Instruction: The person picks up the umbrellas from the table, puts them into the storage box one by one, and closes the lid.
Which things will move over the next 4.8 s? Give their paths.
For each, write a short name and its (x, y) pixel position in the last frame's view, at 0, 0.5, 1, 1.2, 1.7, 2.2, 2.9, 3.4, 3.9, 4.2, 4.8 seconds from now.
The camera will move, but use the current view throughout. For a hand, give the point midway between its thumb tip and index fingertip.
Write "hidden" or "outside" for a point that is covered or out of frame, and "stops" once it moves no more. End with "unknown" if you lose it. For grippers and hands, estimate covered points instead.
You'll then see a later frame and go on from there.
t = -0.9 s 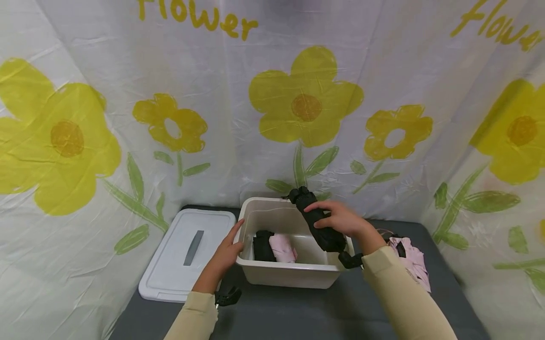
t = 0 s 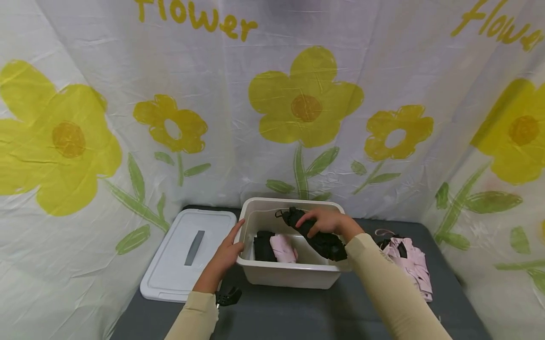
black folded umbrella with strap: (313, 234) (312, 238) (299, 246) stops
right hand: (298, 231) (298, 237) (298, 229) (296, 225) (302, 221) (324, 219) (349, 220) (364, 227) (375, 235) (381, 243) (387, 251)

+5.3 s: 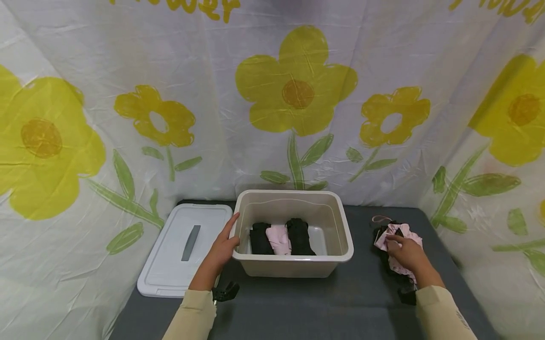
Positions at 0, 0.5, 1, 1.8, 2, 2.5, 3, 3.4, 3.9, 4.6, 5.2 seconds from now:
pink umbrella with black lining: (399, 249) (398, 248) (398, 246) (398, 245) (398, 242) (393, 235) (385, 228) (378, 220) (369, 211) (348, 207) (330, 209)
right hand: (382, 241) (381, 243) (378, 237) (385, 242) (386, 239) (381, 228) (375, 222) (369, 215) (359, 208) (339, 205) (322, 209)

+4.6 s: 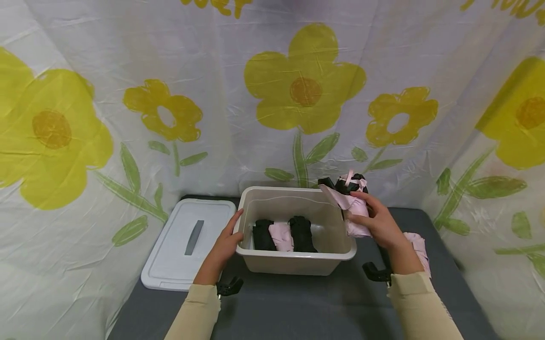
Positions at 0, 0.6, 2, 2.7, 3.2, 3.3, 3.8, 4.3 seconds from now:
pink umbrella with black lining: (354, 206) (336, 208) (315, 220) (312, 223) (315, 231) (320, 234) stops
right hand: (343, 204) (326, 207) (309, 224) (307, 231) (306, 223) (306, 222) (311, 222) (324, 219)

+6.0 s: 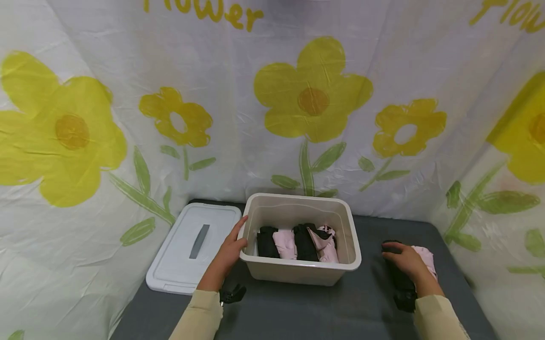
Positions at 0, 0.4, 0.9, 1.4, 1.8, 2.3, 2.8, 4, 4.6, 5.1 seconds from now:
black rolled umbrella: (398, 267) (398, 267) (396, 263) (397, 263) (398, 262) (398, 264) (393, 267) (380, 251) (370, 240) (363, 233)
right hand: (377, 247) (380, 252) (379, 257) (380, 261) (383, 260) (384, 262) (381, 256) (372, 237) (368, 225) (364, 217)

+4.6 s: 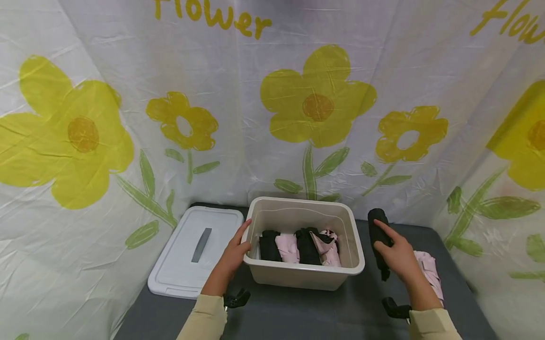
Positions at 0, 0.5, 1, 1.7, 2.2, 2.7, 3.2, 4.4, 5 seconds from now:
black rolled umbrella: (380, 242) (376, 234) (365, 225) (339, 221) (325, 219) (314, 223) (308, 232) (296, 242) (297, 243)
right hand: (371, 229) (367, 221) (356, 215) (329, 212) (315, 215) (304, 222) (300, 229) (298, 226) (313, 228)

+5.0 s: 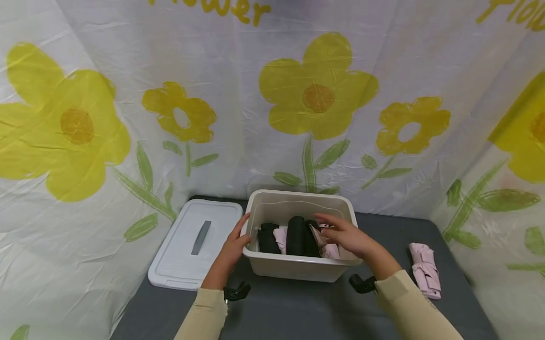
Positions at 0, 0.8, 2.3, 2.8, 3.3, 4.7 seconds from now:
pink rolled umbrella: (425, 270) (425, 270) (425, 270) (427, 268) (426, 267) (405, 259)
right hand: (312, 222) (351, 222) (401, 257) (404, 264) (407, 265) (390, 254)

